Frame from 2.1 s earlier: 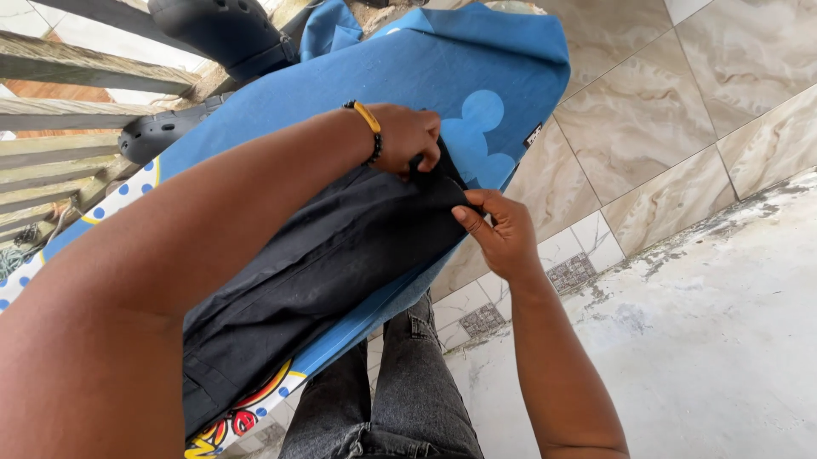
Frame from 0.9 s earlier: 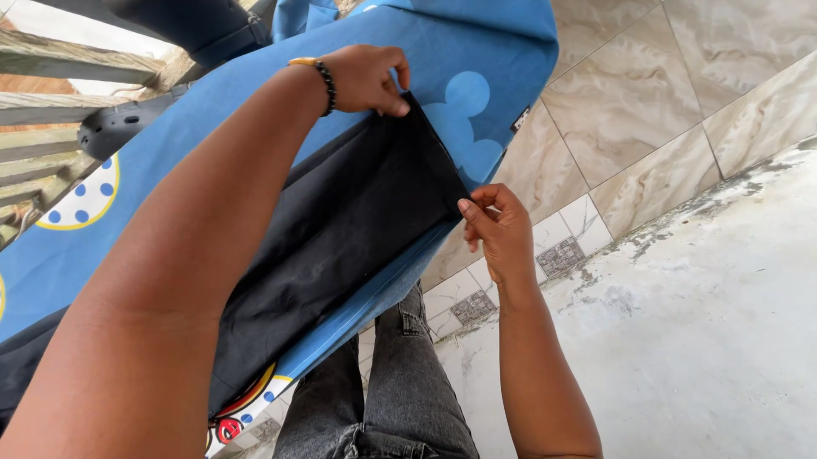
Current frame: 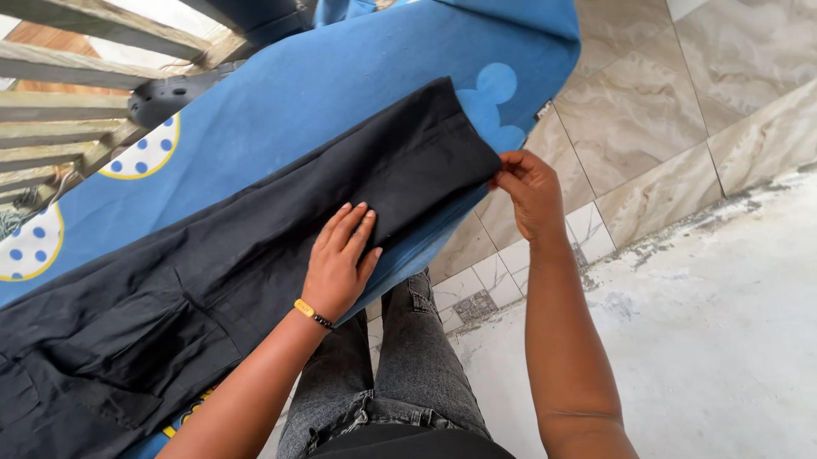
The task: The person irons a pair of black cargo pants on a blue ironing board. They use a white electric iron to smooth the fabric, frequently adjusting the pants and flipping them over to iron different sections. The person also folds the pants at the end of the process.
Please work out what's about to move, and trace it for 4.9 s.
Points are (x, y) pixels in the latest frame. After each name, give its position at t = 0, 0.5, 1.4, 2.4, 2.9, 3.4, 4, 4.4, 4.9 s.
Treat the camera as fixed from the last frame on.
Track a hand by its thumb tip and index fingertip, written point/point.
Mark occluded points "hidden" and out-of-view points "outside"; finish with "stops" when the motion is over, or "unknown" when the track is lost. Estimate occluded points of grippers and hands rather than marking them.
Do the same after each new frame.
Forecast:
black cargo pants: (147, 338) (121, 334) (64, 347) (102, 358) (102, 358) (102, 358) (87, 357) (79, 340) (78, 333)
left hand: (378, 248)/(371, 209) (384, 250)/(386, 212) (183, 216)/(169, 207) (316, 271)/(278, 228) (358, 297)/(347, 246) outside/(22, 448) (54, 389)/(28, 367) (52, 378)/(44, 363) (56, 378)/(54, 366)
right hand: (497, 166)/(494, 157) (492, 147)/(499, 138) (439, 64)/(451, 62) (379, 167)/(392, 112) (346, 169)/(342, 125) (166, 314)/(149, 299) (82, 366)/(66, 347) (101, 350)/(90, 335) (96, 347)/(90, 333)

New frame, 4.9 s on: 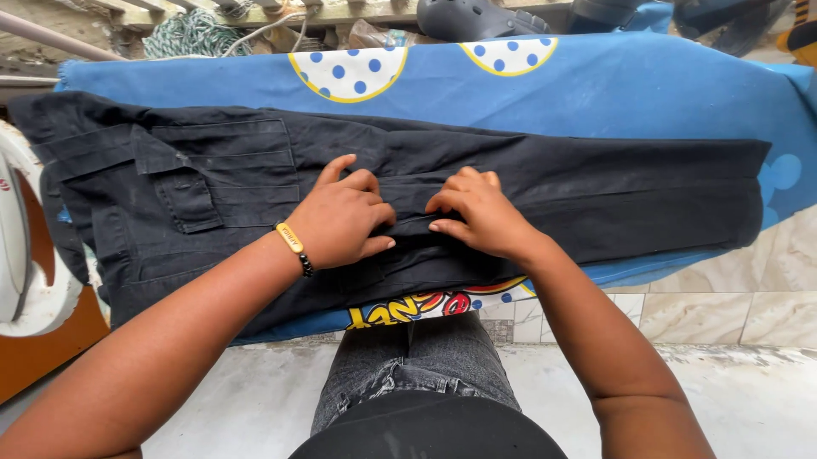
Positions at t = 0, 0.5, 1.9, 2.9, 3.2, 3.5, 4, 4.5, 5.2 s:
black cargo pants: (389, 204) (379, 207) (362, 237) (356, 247) (357, 250) (339, 350) stops
white electric iron: (10, 242) (10, 242) (10, 242) (10, 242) (10, 242) (10, 242) (10, 242) (10, 242) (117, 243)
left hand: (377, 239)/(380, 227) (363, 231)/(353, 218) (306, 246)/(299, 226) (356, 254)/(349, 235) (362, 262)/(356, 237) (389, 279)/(373, 238) (410, 301)/(379, 246) (187, 449)/(182, 433) outside
right hand: (434, 232)/(436, 215) (444, 210)/(464, 206) (386, 277)/(393, 256) (378, 276)/(381, 246) (385, 242)/(377, 220) (378, 252)/(389, 214) (334, 251)/(337, 188) (276, 264)/(273, 223) (69, 249)/(45, 248)

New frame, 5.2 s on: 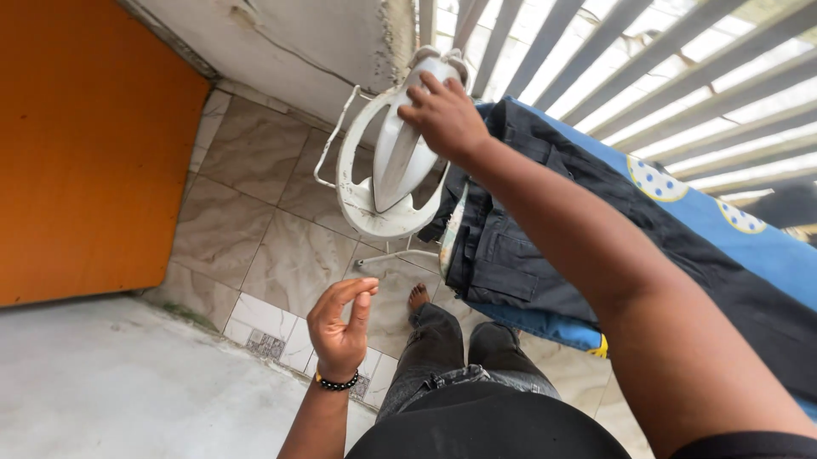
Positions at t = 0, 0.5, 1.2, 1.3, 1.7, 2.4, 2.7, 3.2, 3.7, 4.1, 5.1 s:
white electric iron: (411, 134) (606, 118) (628, 261) (618, 261) (627, 277) (617, 278) (631, 281) (633, 296) (669, 303) (647, 281) (648, 259)
left hand: (368, 290)/(372, 281) (386, 283)/(393, 273) (481, 221)/(466, 198) (472, 205)/(453, 185) (444, 176)/(430, 186) (446, 169)/(434, 181) (449, 166)/(437, 178) (450, 154)/(437, 157) (540, 245)/(523, 216) (559, 236)/(548, 207) (561, 231)/(539, 203)
right hand: (423, 117)/(409, 108) (669, 94)/(655, 84) (630, 272)/(636, 253) (615, 273)/(628, 255) (606, 269)/(627, 271) (599, 269)/(623, 274) (611, 272)/(630, 274) (613, 295)/(637, 295) (647, 296)/(661, 296) (631, 271)/(648, 274) (631, 244)/(645, 250)

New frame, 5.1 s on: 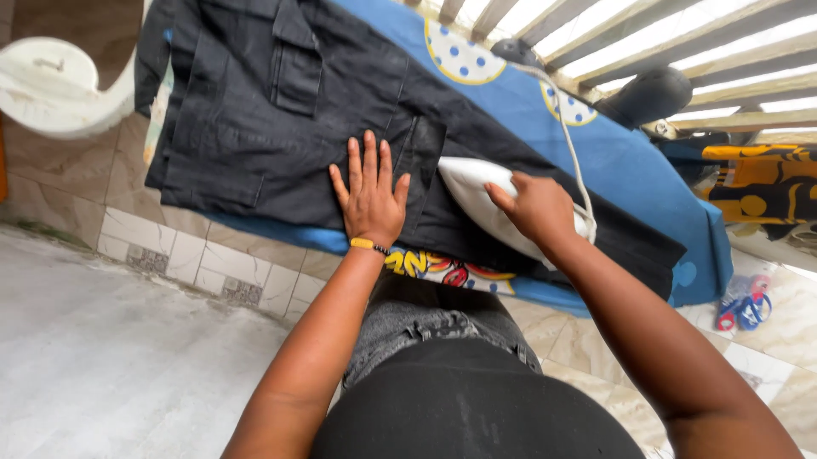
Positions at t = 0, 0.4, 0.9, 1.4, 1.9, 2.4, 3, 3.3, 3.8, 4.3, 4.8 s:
white electric iron: (508, 207) (525, 187) (543, 168) (544, 150) (525, 133) (518, 119) (530, 84) (568, 182) (565, 203) (509, 171) (548, 185)
left hand: (408, 178)/(383, 144) (415, 147)/(406, 120) (436, 73)/(422, 68) (434, 78)/(421, 69) (435, 42)/(435, 44) (417, 153)/(404, 123) (435, 181)/(410, 148) (428, 179)/(403, 148) (419, 187)/(397, 155) (382, 218)/(357, 197) (392, 207)/(369, 187)
right hand: (487, 189)/(513, 195) (503, 160)/(524, 175) (520, 143)/(539, 157) (518, 123)/(538, 139) (493, 121)/(523, 128) (486, 125)/(514, 123) (503, 59)/(533, 76) (539, 184)/(569, 185) (545, 202)/(569, 198) (480, 178)/(506, 163) (511, 169)/(538, 153)

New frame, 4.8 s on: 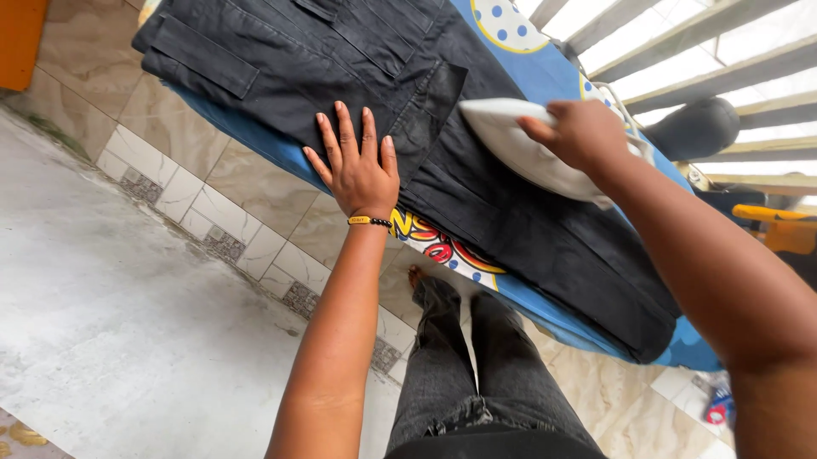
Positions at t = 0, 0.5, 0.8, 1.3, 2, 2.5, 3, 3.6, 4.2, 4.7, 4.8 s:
white electric iron: (549, 150) (541, 153) (517, 140) (500, 113) (540, 116) (511, 165) (541, 173) (473, 189) (529, 194) (426, 157) (436, 143)
left hand: (388, 137)/(368, 112) (372, 166)/(333, 155) (363, 192)/(346, 195) (365, 184)/(371, 194) (368, 193)/(375, 200) (371, 195)/(375, 200) (370, 197)/(375, 200) (366, 192)/(369, 193) (366, 198)/(370, 197) stops
right hand: (517, 124)/(545, 118) (504, 127)/(531, 126) (482, 122)/(509, 121) (466, 105)/(494, 94) (511, 82)/(543, 93) (480, 142)/(511, 135) (511, 147)/(542, 133) (443, 179)/(479, 175) (491, 171)/(525, 160) (389, 139)/(425, 126) (392, 117)/(428, 108)

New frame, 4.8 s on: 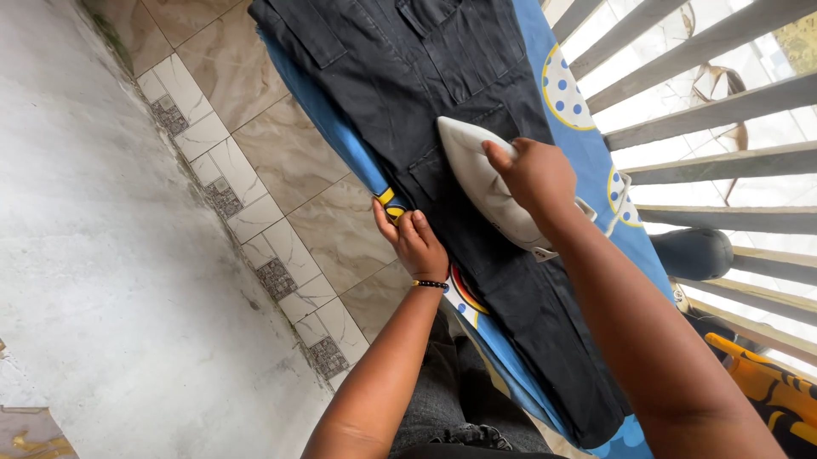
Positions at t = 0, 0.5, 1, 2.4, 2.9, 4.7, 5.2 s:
white electric iron: (503, 185) (560, 214) (530, 168) (577, 268) (602, 328) (602, 353) (682, 289)
left hand: (416, 210)/(417, 209) (414, 211)/(413, 213) (408, 215)/(410, 213) (434, 179)/(418, 190) (437, 175)/(424, 196) unknown
right hand: (481, 149)/(506, 155) (557, 166)/(567, 194) (527, 120)/(540, 152) (576, 246)/(593, 263) (582, 319)/(603, 332) (581, 372)/(608, 360) (736, 319)/(720, 313)

